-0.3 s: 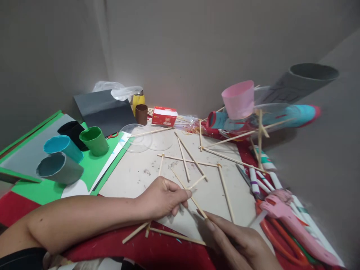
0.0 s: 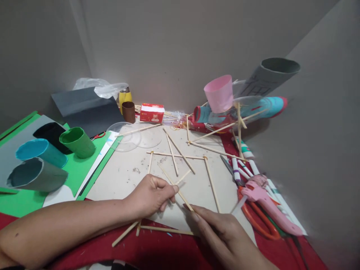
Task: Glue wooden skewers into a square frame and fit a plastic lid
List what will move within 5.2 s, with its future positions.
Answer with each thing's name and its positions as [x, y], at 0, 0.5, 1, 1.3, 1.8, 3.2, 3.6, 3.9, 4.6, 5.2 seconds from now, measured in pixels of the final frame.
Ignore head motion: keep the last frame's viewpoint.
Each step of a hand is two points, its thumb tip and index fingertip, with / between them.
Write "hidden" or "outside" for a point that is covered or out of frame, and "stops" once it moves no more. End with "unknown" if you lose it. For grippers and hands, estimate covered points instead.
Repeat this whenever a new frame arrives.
wooden skewer: [152, 208] [152, 208] [151, 209] [150, 210] [151, 208] [146, 223] [143, 224] [144, 226] [146, 227] [143, 229]
wooden skewer: [191, 209] [192, 208] [193, 211] [192, 212] [192, 207] [192, 222] [189, 224] [189, 226] stops
left hand: [180, 185]/[175, 204] [183, 186]/[174, 204] [181, 186]/[176, 204] [181, 187]/[175, 205] [179, 184]/[176, 201] [180, 199]/[170, 209] [166, 188]/[170, 203] [171, 195]/[169, 209] [170, 192]/[166, 211] [168, 191]/[158, 225]
right hand: [191, 216]/[182, 223] [192, 214]/[186, 226] [191, 216]/[177, 210] [190, 216]/[184, 227] [193, 202]/[183, 201] [184, 220]/[179, 222] [181, 224]/[185, 236] [182, 226]/[188, 242] [181, 223]/[198, 243] [181, 222]/[175, 229]

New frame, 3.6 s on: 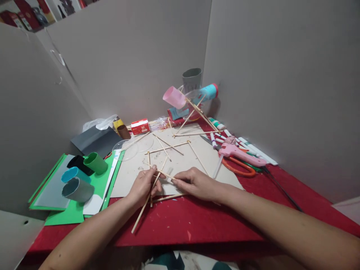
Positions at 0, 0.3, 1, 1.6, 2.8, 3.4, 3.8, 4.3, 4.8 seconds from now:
wooden skewer: [180, 182] [179, 183] [179, 182] [179, 184] [189, 196] [187, 194] [186, 194] [186, 194] [190, 194]
left hand: [156, 164]/[167, 177] [160, 166]/[166, 180] [160, 166]/[165, 182] [158, 166]/[160, 189] [163, 170]/[167, 190] [162, 170]/[170, 184] stops
right hand: [173, 182]/[182, 193] [173, 183]/[183, 194] [173, 182]/[188, 191] [172, 181]/[175, 191] [173, 174]/[178, 187] [172, 186]/[178, 196] [173, 187]/[179, 198] [173, 187]/[180, 198] [172, 182]/[180, 196]

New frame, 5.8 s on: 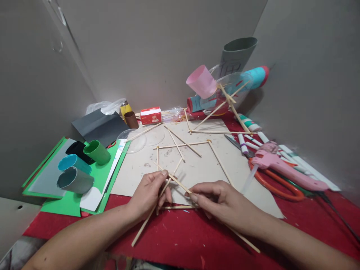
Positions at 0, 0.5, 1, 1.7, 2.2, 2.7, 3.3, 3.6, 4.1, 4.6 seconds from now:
wooden skewer: [159, 200] [158, 200] [157, 199] [158, 198] [159, 196] [161, 194] [161, 194] [160, 191] [160, 186] [161, 187]
wooden skewer: [204, 204] [203, 205] [202, 205] [199, 201] [196, 195] [198, 190] [197, 191] [196, 188] stops
left hand: [169, 170]/[174, 193] [169, 170]/[171, 193] [169, 170]/[170, 191] [166, 168]/[170, 189] [172, 175]/[174, 187] [171, 175]/[178, 184] [173, 177]/[177, 186] [171, 175]/[177, 183] [169, 174]/[175, 179] [170, 175]/[175, 178]
right hand: [190, 195]/[200, 212] [189, 196]/[194, 211] [188, 197]/[192, 211] [189, 198]/[197, 213] [191, 195]/[202, 211] [191, 190]/[194, 203] [191, 190]/[199, 208] [191, 189]/[199, 205] [192, 191]/[188, 196] [193, 193]/[187, 194]

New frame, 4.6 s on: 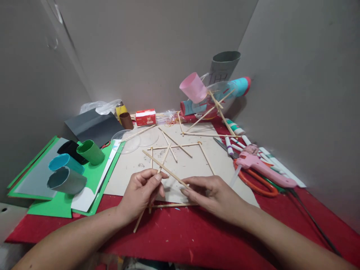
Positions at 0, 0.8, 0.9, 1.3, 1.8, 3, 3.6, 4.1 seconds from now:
wooden skewer: [154, 185] [150, 189] [149, 191] [147, 195] [148, 197] [147, 203] [142, 208] [144, 204]
wooden skewer: [185, 185] [184, 187] [183, 188] [184, 191] [185, 194] [186, 200] [186, 207] [188, 205]
left hand: [163, 174]/[167, 178] [160, 169]/[160, 181] [160, 169]/[160, 183] [160, 170]/[157, 185] [162, 170]/[165, 183] [166, 175]/[164, 187] [167, 179]/[166, 191] [166, 176]/[163, 189]
right hand: [184, 191]/[178, 192] [183, 191]/[187, 203] [183, 192]/[189, 205] [181, 195]/[193, 210] [181, 194]/[193, 209] [181, 199]/[183, 210] [181, 190]/[191, 208] [180, 190]/[191, 208]

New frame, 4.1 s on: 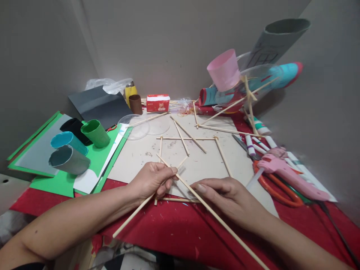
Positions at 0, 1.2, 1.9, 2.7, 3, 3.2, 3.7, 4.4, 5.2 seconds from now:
wooden skewer: [152, 195] [163, 179] [173, 164] [184, 163] [189, 160] [191, 159] [196, 159] [195, 158] [195, 161]
wooden skewer: [205, 204] [202, 184] [212, 174] [213, 169] [215, 169] [218, 167] [221, 167] [221, 166] [223, 169]
left hand: [180, 168]/[175, 182] [181, 168]/[178, 167] [181, 171]/[175, 175] [181, 176]/[174, 189] [185, 174]/[176, 187] [187, 174]/[177, 187] [192, 176]/[186, 186] [191, 175]/[186, 185] [189, 177]/[182, 187]
right hand: [195, 186]/[203, 205] [198, 185]/[201, 199] [209, 175]/[204, 186] [212, 176]/[206, 179] [214, 174]/[207, 176] [216, 173]/[209, 174] [219, 172]/[213, 172] [219, 171]/[212, 173] [220, 173]/[213, 175]

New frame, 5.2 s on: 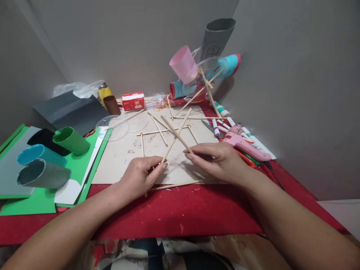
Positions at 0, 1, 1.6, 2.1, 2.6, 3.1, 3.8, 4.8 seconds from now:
wooden skewer: [169, 151] [171, 155] [170, 155] [170, 156] [169, 157] [167, 159] [173, 152] [170, 151]
left hand: [165, 166]/[161, 177] [162, 173]/[155, 184] [161, 176]/[153, 185] [161, 179]/[154, 186] [161, 180]/[154, 186] [164, 179]/[154, 181] [182, 146]/[177, 140] [189, 128]/[183, 138]
right hand: [189, 156]/[185, 160] [193, 161]/[197, 168] [194, 161]/[192, 164] [194, 162]/[192, 164] [193, 162]/[191, 164] [194, 161]/[198, 168] [195, 158]/[194, 164] [193, 160]/[202, 171]

